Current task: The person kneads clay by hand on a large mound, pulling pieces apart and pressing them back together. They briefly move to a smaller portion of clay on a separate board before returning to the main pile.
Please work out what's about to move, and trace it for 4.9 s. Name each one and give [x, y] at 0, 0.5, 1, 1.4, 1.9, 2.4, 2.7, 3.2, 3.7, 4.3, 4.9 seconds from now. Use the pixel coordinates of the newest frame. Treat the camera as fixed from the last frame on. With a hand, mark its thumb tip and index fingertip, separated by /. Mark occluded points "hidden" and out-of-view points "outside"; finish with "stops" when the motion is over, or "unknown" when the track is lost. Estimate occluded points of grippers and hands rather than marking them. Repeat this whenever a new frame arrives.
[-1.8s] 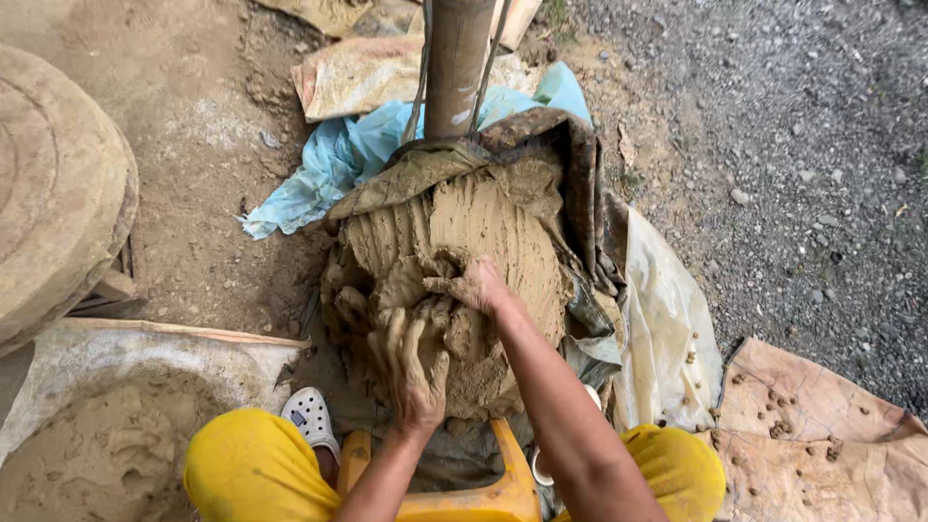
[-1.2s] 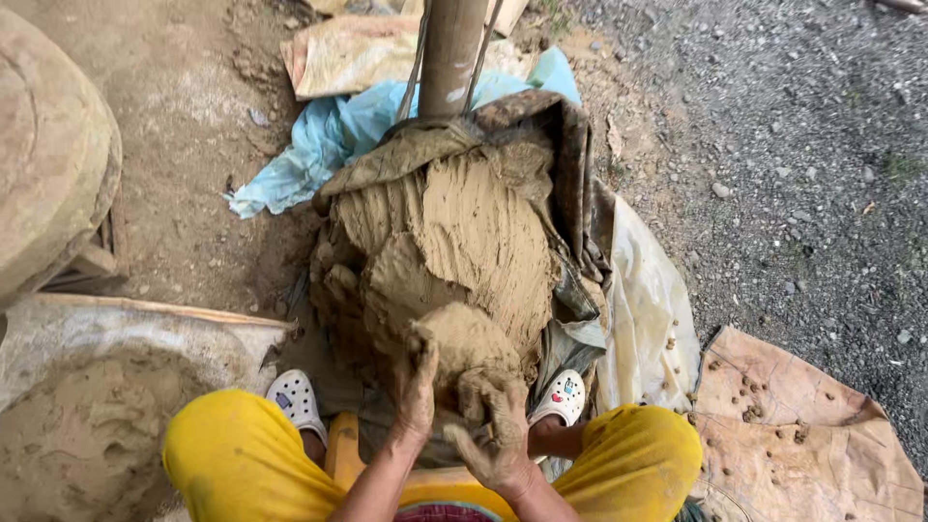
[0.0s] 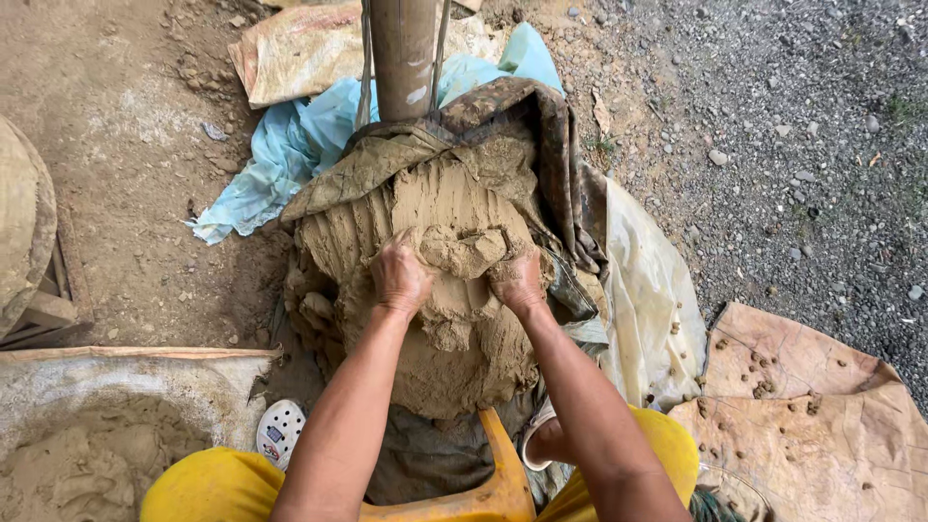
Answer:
lump of brown clay: [460, 261] [457, 323] [461, 275] [463, 270] [464, 268] [462, 263] [463, 266] [453, 295] [455, 282] [449, 323] [457, 257]
left hand: [430, 261]/[419, 253] [450, 374]/[423, 299] [432, 278]/[418, 238] [440, 277]/[414, 225] [444, 276]/[419, 224] [441, 279]/[418, 225] [443, 282]/[415, 228] [446, 336]/[415, 279] [414, 285]/[412, 269] [442, 347]/[411, 268] [413, 257]/[416, 256]
right hand: [528, 239]/[502, 238] [461, 371]/[476, 307] [493, 277]/[494, 262] [509, 300]/[516, 256] [486, 339]/[487, 325] [528, 337]/[523, 324] [684, 338]/[686, 334] [508, 283]/[487, 278] [482, 299]/[488, 277] [461, 374]/[495, 303] [495, 292]/[504, 251]

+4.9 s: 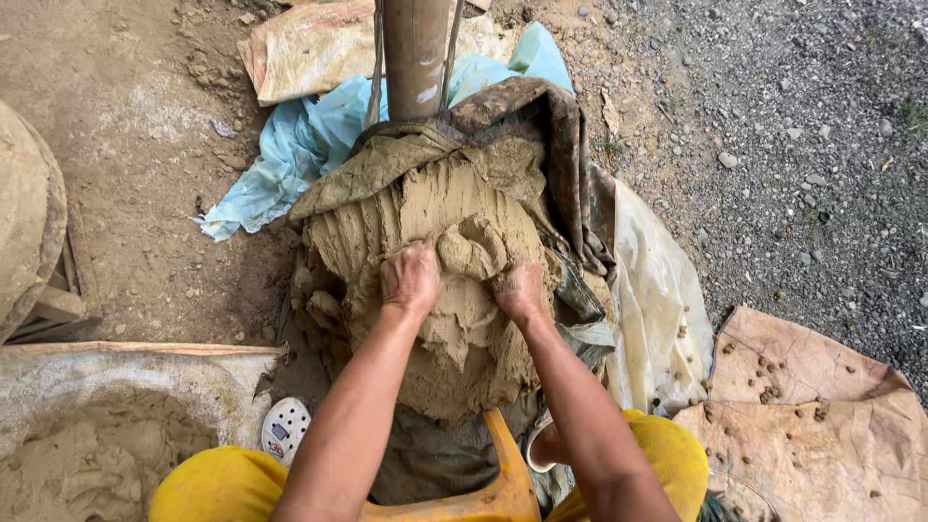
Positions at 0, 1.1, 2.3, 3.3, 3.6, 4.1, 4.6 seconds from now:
lump of brown clay: [467, 258] [463, 262] [458, 261] [446, 297] [446, 269] [432, 367] [438, 285]
left hand: [422, 258]/[426, 256] [426, 274]/[427, 225] [413, 256]/[416, 273] [412, 289]/[410, 270] [405, 283]/[404, 255] [441, 393]/[400, 316] [392, 286]/[400, 268]
right hand: [504, 294]/[515, 253] [504, 294]/[506, 268] [498, 283]/[498, 246] [489, 307]/[478, 271] [488, 284]/[490, 250] [461, 388]/[456, 327] [488, 286]/[481, 252]

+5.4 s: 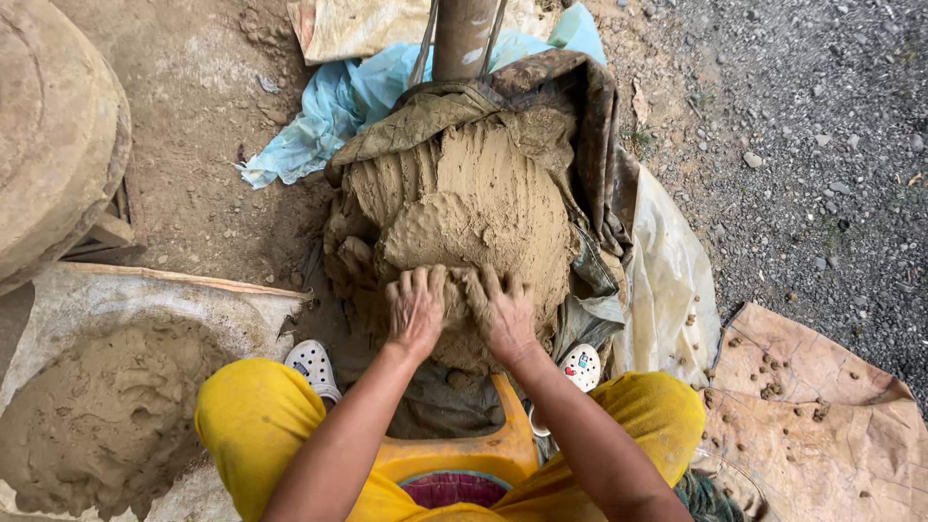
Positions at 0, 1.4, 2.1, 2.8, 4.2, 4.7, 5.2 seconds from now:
lump of brown clay: [458, 302] [464, 275] [460, 284] [464, 295] [439, 286] [452, 284] [461, 281]
left hand: [444, 310]/[437, 266] [450, 308]/[423, 244] [447, 306]/[420, 239] [460, 309]/[417, 242] [415, 294]/[403, 263] stops
right hand: [471, 316]/[469, 274] [501, 264]/[494, 267] [607, 233]/[612, 207] [527, 289]/[479, 259] [463, 300]/[456, 279] [493, 278]/[486, 269] [573, 275]/[553, 267]

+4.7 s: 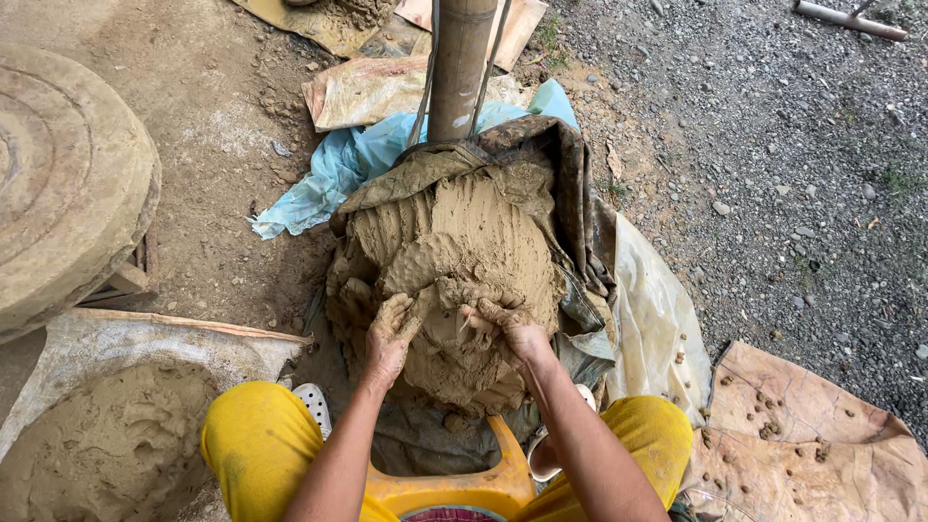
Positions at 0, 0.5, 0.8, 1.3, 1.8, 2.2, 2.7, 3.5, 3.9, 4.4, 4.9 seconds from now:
lump of brown clay: [450, 310] [458, 309] [458, 309] [460, 313] [458, 291] [447, 313] [451, 309] [469, 343] [478, 313] [463, 308] [469, 266]
left hand: [415, 324]/[404, 295] [415, 322]/[406, 292] [420, 308]/[409, 277] [453, 312]/[442, 291] [443, 286]/[424, 275] [458, 363]/[392, 325] [436, 329]/[407, 302] [448, 304]/[469, 279] [464, 330]/[442, 280] [458, 336]/[434, 276] [429, 264]/[425, 251]
right hand: [487, 302]/[481, 295] [557, 291]/[540, 286] [728, 301]/[712, 294] [469, 313]/[477, 284] [492, 312]/[486, 274] [499, 295]/[500, 268] [488, 300]/[507, 263] [492, 375]/[504, 351] [518, 316]/[530, 294] [487, 330]/[495, 276] [516, 266]/[512, 253]

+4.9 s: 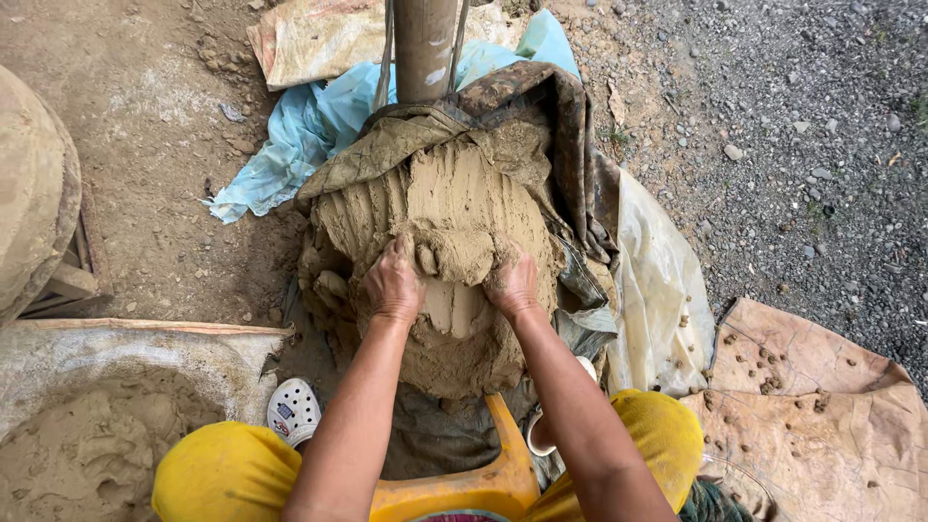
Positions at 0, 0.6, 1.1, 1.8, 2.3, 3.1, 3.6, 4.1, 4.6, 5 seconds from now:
lump of brown clay: [454, 257] [454, 340] [451, 273] [447, 351] [454, 276] [448, 326] [452, 276] [452, 338] [450, 294] [452, 337]
left hand: [409, 258]/[403, 243] [441, 369]/[418, 307] [406, 265]/[406, 253] [432, 381]/[397, 312] [411, 267]/[415, 254] [417, 339]/[418, 290] [401, 269]/[410, 251] [445, 363]/[417, 301] [410, 287]/[417, 270] [428, 344]/[414, 312]
right hand: [506, 255]/[502, 238] [482, 358]/[491, 305] [499, 280]/[497, 248] [457, 392]/[484, 329] [501, 280]/[490, 257] [485, 354]/[486, 299] [505, 289]/[501, 257] [467, 370]/[493, 309] [490, 308]/[495, 277] [485, 346]/[494, 314]

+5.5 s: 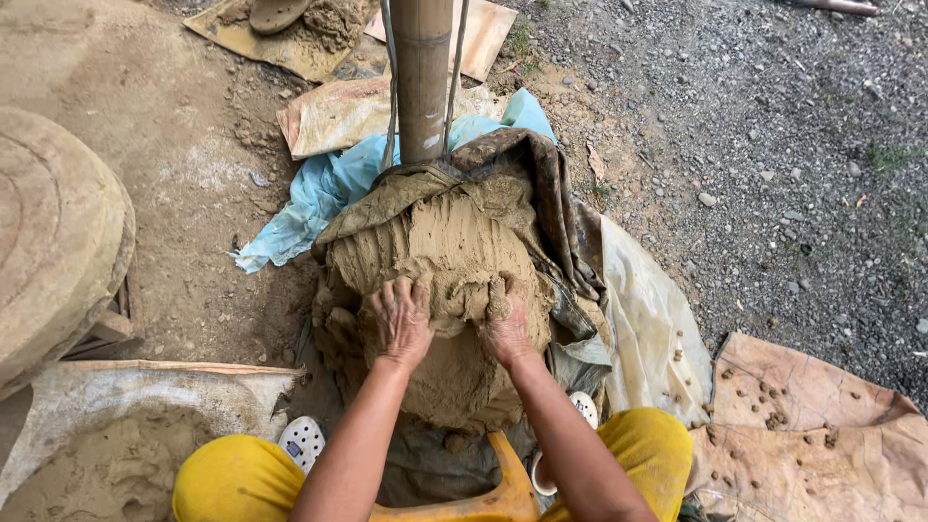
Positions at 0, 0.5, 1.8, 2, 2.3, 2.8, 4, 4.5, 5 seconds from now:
lump of brown clay: [454, 299] [456, 306] [438, 304] [438, 307] [429, 302] [444, 312] [452, 309] [448, 330] [462, 287]
left hand: [445, 322]/[423, 273] [429, 339]/[421, 285] [427, 345]/[403, 282] [426, 346]/[403, 281] [420, 327]/[391, 276] [420, 342]/[398, 277] [421, 338]/[401, 270] [441, 346]/[441, 294] [428, 271]/[429, 260]
right hand: [484, 289]/[508, 265] [507, 302]/[517, 280] [457, 283]/[454, 290] [455, 289]/[453, 295] [451, 297]/[440, 283] [451, 292]/[442, 288] [599, 306]/[588, 301] [467, 355]/[470, 302] [507, 304]/[499, 290]

